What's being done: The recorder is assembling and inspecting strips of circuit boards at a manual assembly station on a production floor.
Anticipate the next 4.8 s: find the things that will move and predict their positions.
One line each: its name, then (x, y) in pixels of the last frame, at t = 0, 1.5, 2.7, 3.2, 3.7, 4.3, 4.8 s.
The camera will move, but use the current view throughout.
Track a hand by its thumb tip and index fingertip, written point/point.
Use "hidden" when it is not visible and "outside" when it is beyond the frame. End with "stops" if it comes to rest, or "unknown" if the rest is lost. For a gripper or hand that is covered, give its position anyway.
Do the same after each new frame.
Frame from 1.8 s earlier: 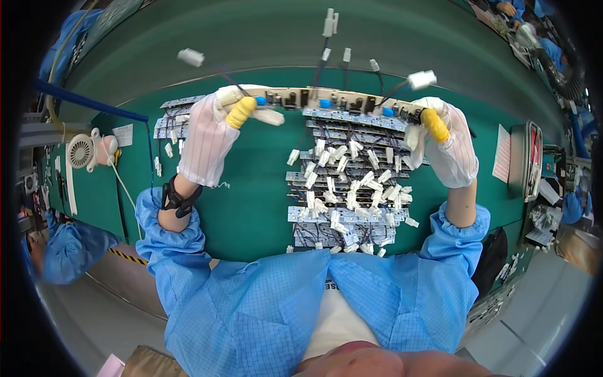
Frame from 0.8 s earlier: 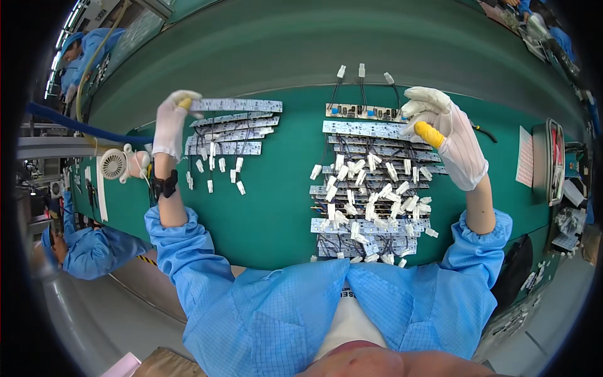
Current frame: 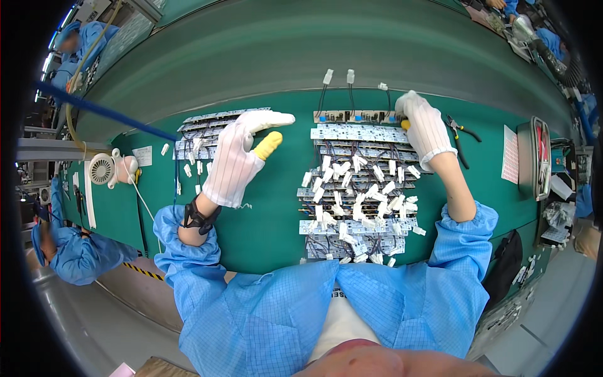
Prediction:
LED circuit board strip with wires: (358, 117) (340, 134) (339, 139) (331, 135) (314, 137) (325, 149) (330, 145)
yellow and black cutting pliers: (458, 134) (458, 134) (458, 134) (458, 134) (454, 128) (402, 152) (451, 120)
left hand: (284, 140)/(282, 119) (279, 166)/(277, 125) (265, 153)/(259, 117) (247, 136)/(257, 118) (257, 132)/(263, 122) (264, 155)/(265, 123) (271, 151)/(283, 131)
right hand: (414, 115)/(404, 104) (436, 129)/(416, 105) (428, 144)/(416, 120) (439, 155)/(404, 124) (456, 138)/(458, 118) (407, 169)/(418, 136) (454, 132)/(460, 117)

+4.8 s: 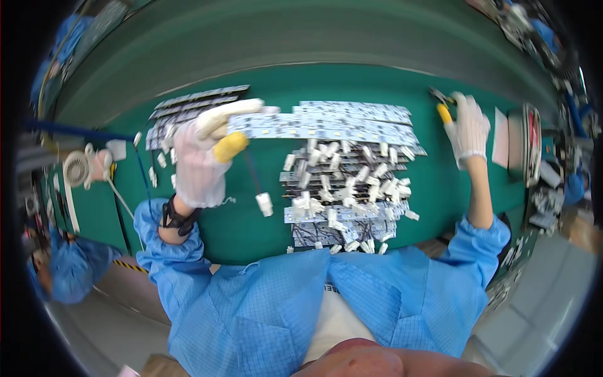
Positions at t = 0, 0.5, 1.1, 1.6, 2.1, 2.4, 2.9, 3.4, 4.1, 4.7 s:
LED circuit board strip with wires: (316, 126) (320, 108) (328, 114) (325, 118) (333, 115) (322, 111) (318, 113) (320, 104) (322, 109) (318, 104)
yellow and black cutting pliers: (444, 99) hidden hidden hidden (463, 116) stops
left hand: (249, 137)/(262, 113) (240, 143)/(243, 93) (248, 147)/(246, 96) (230, 128)/(227, 92) (235, 111)/(238, 88) (231, 123)/(222, 86) (253, 155)/(250, 105) (242, 130)/(242, 84) (241, 102)/(241, 73) (238, 120)/(236, 82)
right hand: (447, 112)/(454, 97) (452, 127)/(413, 85) (449, 130)/(424, 91) (432, 133)/(413, 101) (440, 147)/(407, 105) (426, 132)/(406, 98) (422, 113)/(404, 87) (429, 117)/(407, 90) (423, 143)/(394, 105) (433, 119)/(401, 88)

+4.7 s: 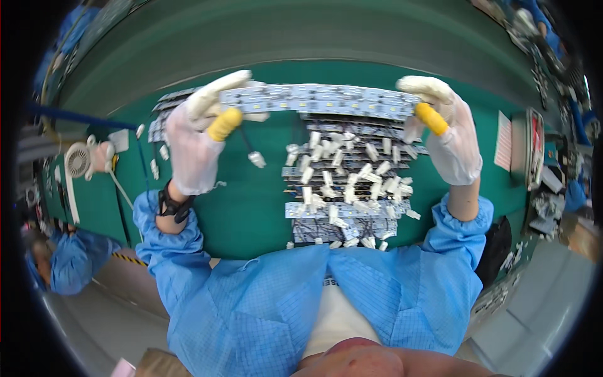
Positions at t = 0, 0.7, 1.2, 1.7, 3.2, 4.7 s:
LED circuit board strip with wires: (322, 98) (331, 95) (315, 84) (188, 81) hidden hidden
stack of LED circuit board strips: (168, 113) (168, 113) (168, 113) (168, 113) (198, 16) (167, 34)
left hand: (243, 111)/(241, 74) (233, 94)/(240, 79) (226, 83)/(257, 76) (138, 93)/(149, 76) (190, 41)/(186, 13) (279, 157)/(277, 110)
right hand: (436, 116)/(405, 85) (446, 122)/(401, 99) (422, 103)/(395, 89) (341, 249)/(345, 254) (405, 104)/(393, 97) (447, 108)/(423, 83)

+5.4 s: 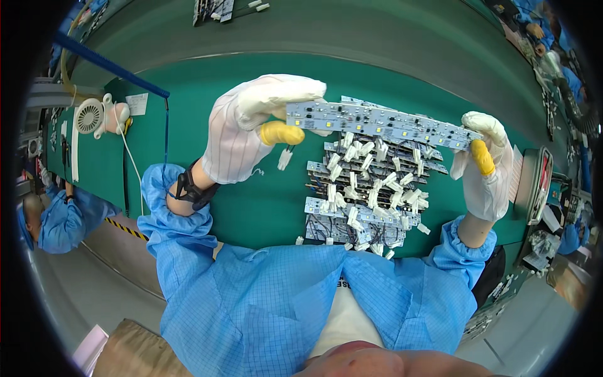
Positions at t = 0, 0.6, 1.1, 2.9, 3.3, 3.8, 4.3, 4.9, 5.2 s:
LED circuit board strip with wires: (386, 123) (386, 125) (402, 128) (400, 118) (386, 110) (384, 118) (406, 123) (409, 118) (381, 119)
left hand: (298, 140)/(312, 95) (288, 131)/(301, 79) (275, 104)/(280, 64) (291, 114)/(295, 66) (298, 98)/(301, 62) (300, 122)/(305, 77) (290, 76)/(292, 53) (282, 89)/(285, 53) (288, 130)/(310, 82)
right hand: (485, 147)/(466, 114) (488, 160)/(466, 121) (478, 167)/(455, 129) (500, 179)/(463, 111) (473, 159)/(455, 115) (479, 146)/(454, 109) (470, 179)/(441, 125) (490, 170)/(455, 108) (459, 129)/(440, 97)

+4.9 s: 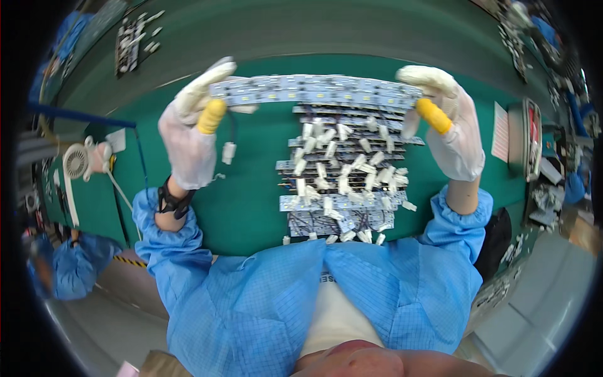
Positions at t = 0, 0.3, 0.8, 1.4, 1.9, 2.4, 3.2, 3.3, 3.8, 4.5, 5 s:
LED circuit board strip with wires: (318, 90) (285, 103) (329, 89) (270, 92) (183, 105) stops
LED circuit board strip with wires: (352, 95) (352, 95) (352, 95) (352, 95) (352, 95) (316, 112) (337, 109) (334, 109) (334, 115) (333, 117) (333, 123)
left hand: (222, 100)/(225, 65) (228, 134)/(246, 86) (231, 87)/(241, 73) (185, 91)/(209, 78) (244, 110)/(261, 95) (266, 106)/(291, 93) (263, 138)/(261, 96) (257, 128)/(257, 93) (241, 126)/(242, 88) (233, 133)/(236, 90) (235, 129)/(238, 92)
right hand: (450, 124)/(404, 72) (411, 91)/(390, 66) (416, 112)/(400, 92) (386, 109)/(378, 76) (398, 86)/(394, 77) (381, 126)/(395, 89) (442, 108)/(418, 85) (444, 111)/(419, 86) (441, 130)/(415, 97) (437, 129)/(415, 102) (443, 139)/(420, 105)

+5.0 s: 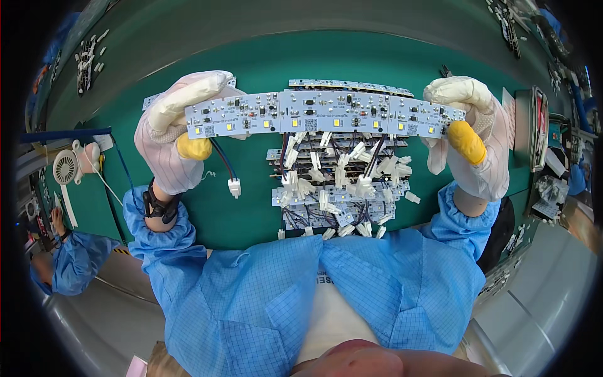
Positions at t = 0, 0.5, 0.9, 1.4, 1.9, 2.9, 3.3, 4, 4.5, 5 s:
LED circuit board strip with wires: (327, 112) (326, 122) (321, 122) (322, 105) (321, 106) (314, 105) (336, 93) (315, 96) (315, 85) (319, 85)
left hand: (213, 124)/(216, 81) (213, 154)/(211, 94) (211, 153)/(211, 95) (237, 162)/(235, 89) (225, 153)/(224, 88) (226, 157)/(225, 87) (213, 100)/(225, 59) (223, 124)/(214, 67) (220, 117)/(222, 59) (221, 81)/(225, 53)
right hand: (459, 136)/(431, 91) (451, 150)/(436, 98) (449, 150)/(434, 97) (461, 113)/(433, 78) (457, 130)/(438, 85) (458, 121)/(428, 84) (467, 139)/(416, 87) (473, 129)/(417, 65) (453, 112)/(419, 68) (474, 131)/(407, 79)

